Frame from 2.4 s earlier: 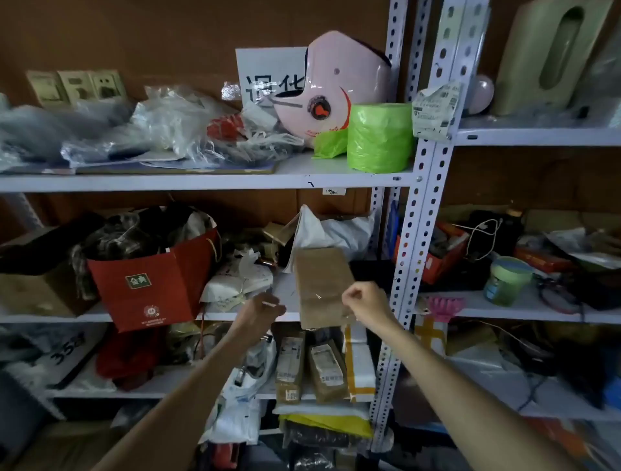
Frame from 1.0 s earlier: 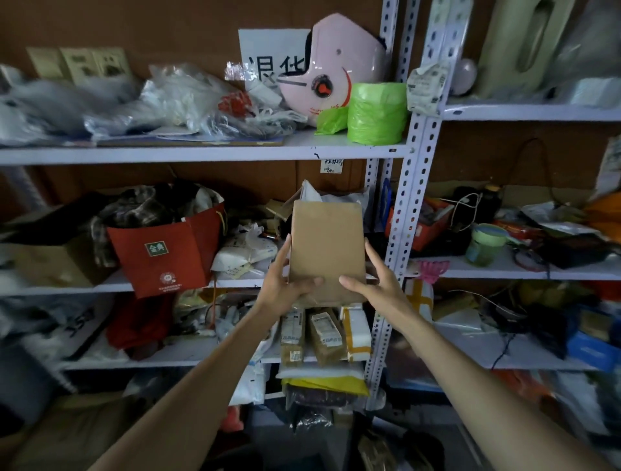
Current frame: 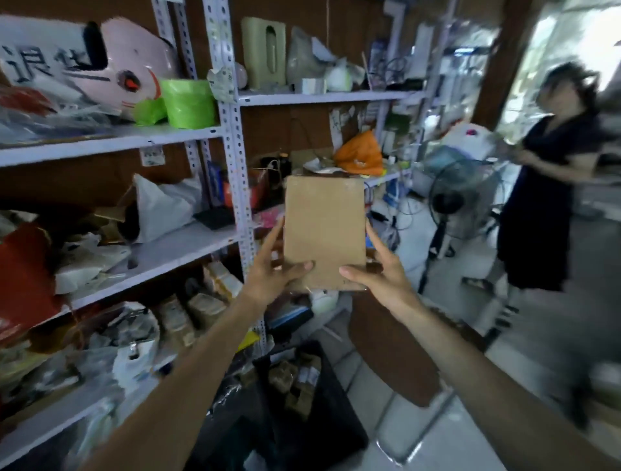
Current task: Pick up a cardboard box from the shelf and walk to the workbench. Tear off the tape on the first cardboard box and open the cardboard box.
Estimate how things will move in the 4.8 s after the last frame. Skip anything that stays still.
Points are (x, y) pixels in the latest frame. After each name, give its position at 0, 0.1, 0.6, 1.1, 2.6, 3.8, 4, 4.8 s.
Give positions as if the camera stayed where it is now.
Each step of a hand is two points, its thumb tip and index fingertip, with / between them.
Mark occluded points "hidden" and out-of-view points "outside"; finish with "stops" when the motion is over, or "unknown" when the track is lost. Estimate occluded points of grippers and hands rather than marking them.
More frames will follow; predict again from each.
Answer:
small brown cardboard box: (325, 233) (372, 246) outside hidden hidden hidden hidden hidden
left hand: (311, 264)/(285, 216) (356, 278)/(332, 226) outside unknown
right hand: (340, 269)/(362, 221) (387, 288)/(414, 237) unknown

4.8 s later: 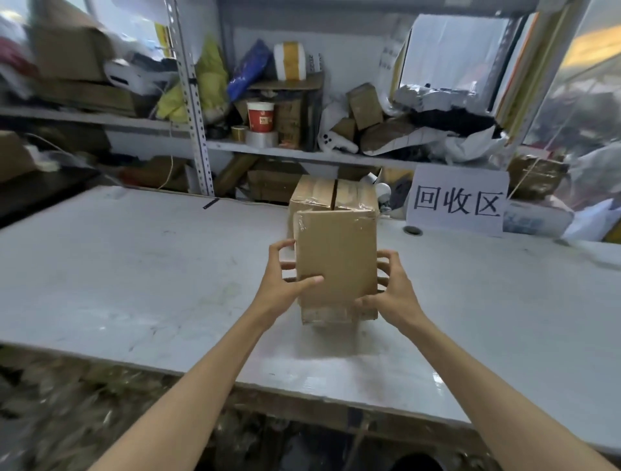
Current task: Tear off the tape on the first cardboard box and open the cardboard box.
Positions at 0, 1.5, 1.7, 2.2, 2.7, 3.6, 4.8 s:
small brown cardboard box: (336, 265) (296, 237) (298, 239) (306, 238) (299, 239) (312, 244) (308, 253)
left hand: (323, 276)/(297, 243) (318, 268)/(271, 198) (319, 273)/(277, 201) (333, 273)/(288, 204) (328, 270)/(282, 207) (333, 280)/(299, 214) (319, 265)/(287, 184)
right hand: (356, 304)/(369, 257) (321, 241)/(327, 234) (329, 245)/(330, 239) (334, 245)/(336, 241) (328, 234)/(339, 225) (335, 244)/(338, 249) (331, 250)/(332, 239)

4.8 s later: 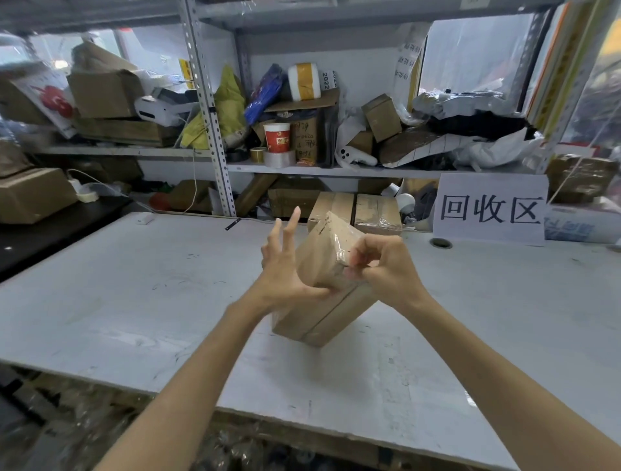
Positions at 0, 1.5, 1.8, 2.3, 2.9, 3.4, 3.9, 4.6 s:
small brown cardboard box: (325, 280) (300, 275) (291, 272) (304, 275) (300, 275) (308, 267) (311, 268) (302, 284)
left hand: (338, 292)/(301, 208) (346, 296)/(302, 215) (327, 284)/(281, 210) (323, 295)/(279, 222) (324, 269)/(281, 221) (332, 277)/(294, 221) (343, 287)/(295, 215) (317, 267)/(260, 219)
right hand: (350, 276)/(350, 266) (335, 252)/(344, 240) (345, 277)/(345, 276) (347, 243)/(369, 241) (338, 267)/(340, 259) (326, 278)/(343, 270) (353, 265)/(355, 268) (359, 252)/(364, 240)

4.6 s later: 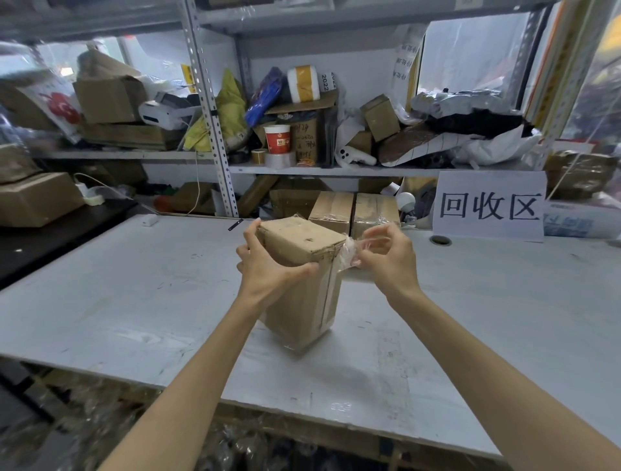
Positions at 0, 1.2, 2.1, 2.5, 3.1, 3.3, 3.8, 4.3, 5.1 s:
small brown cardboard box: (302, 280) (298, 274) (300, 297) (298, 289) (302, 277) (303, 281) (306, 284) (304, 278) (307, 272)
left hand: (316, 262)/(260, 217) (309, 280)/(264, 220) (306, 257)/(249, 229) (297, 259)/(248, 242) (308, 270)/(248, 239) (316, 273)/(251, 238) (314, 275)/(264, 237) (314, 280)/(263, 237) (315, 281)/(270, 241)
right hand: (356, 248)/(361, 236) (353, 249)/(351, 257) (309, 250)/(340, 242) (336, 267)/(334, 265) (318, 270)/(321, 247) (330, 254)/(323, 257) (329, 257)/(337, 252) (318, 277)/(322, 283) (331, 267)/(333, 271)

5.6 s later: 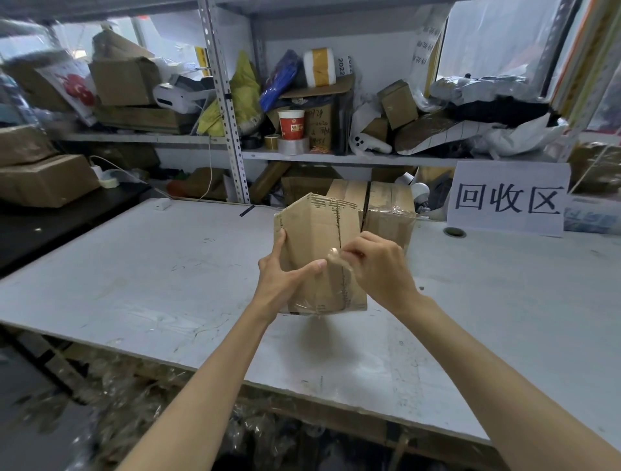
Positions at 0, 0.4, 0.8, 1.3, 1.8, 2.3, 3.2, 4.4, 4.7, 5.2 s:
small brown cardboard box: (319, 254) (312, 252) (317, 250) (316, 249) (309, 251) (308, 250) (302, 257) (329, 269) (309, 244) (311, 248)
left hand: (326, 261)/(284, 229) (320, 251)/(276, 230) (331, 260)/(283, 228) (338, 259)/(282, 228) (330, 259)/(272, 233) (336, 254)/(276, 234) (320, 258)/(283, 246) (359, 276)/(304, 228) (349, 291)/(270, 248) (346, 278)/(283, 245)
right hand: (337, 253)/(344, 255) (339, 285)/(343, 288) (345, 283)/(352, 268) (352, 289)/(342, 263) (349, 290)/(347, 289) (336, 285)/(345, 281) (347, 285)/(349, 263) (348, 272)/(370, 279) (355, 286)/(352, 278) (357, 279)/(356, 271)

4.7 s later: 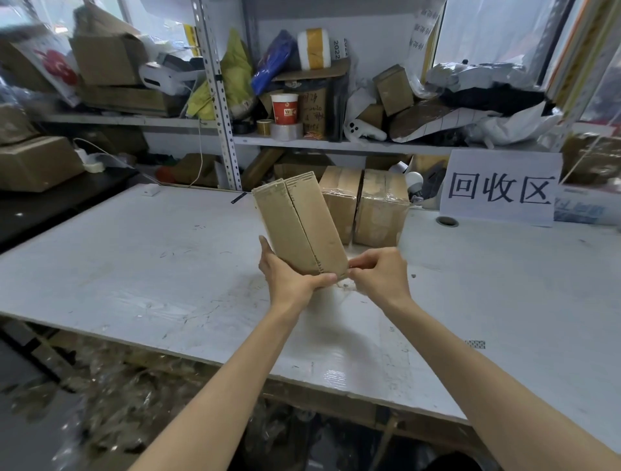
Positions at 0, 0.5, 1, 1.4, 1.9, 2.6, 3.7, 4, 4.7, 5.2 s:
small brown cardboard box: (301, 230) (303, 234) (305, 236) (307, 234) (303, 236) (306, 232) (332, 252) (334, 247) (335, 247) (343, 244)
left hand: (341, 277)/(262, 234) (339, 265)/(274, 230) (333, 266)/(278, 247) (331, 262)/(284, 251) (318, 251)/(290, 254) (320, 253)/(284, 244) (316, 210)/(312, 199) (318, 199)/(313, 199) (327, 202)/(321, 197) (333, 211)/(322, 196)
right hand: (347, 272)/(345, 264) (350, 266)/(349, 258) (346, 265)/(357, 277) (350, 261)/(357, 276) (343, 250)/(356, 263) (353, 262)/(357, 268) (352, 211)/(361, 206) (355, 208)/(361, 201) (359, 217)/(367, 212) (361, 215)/(373, 204)

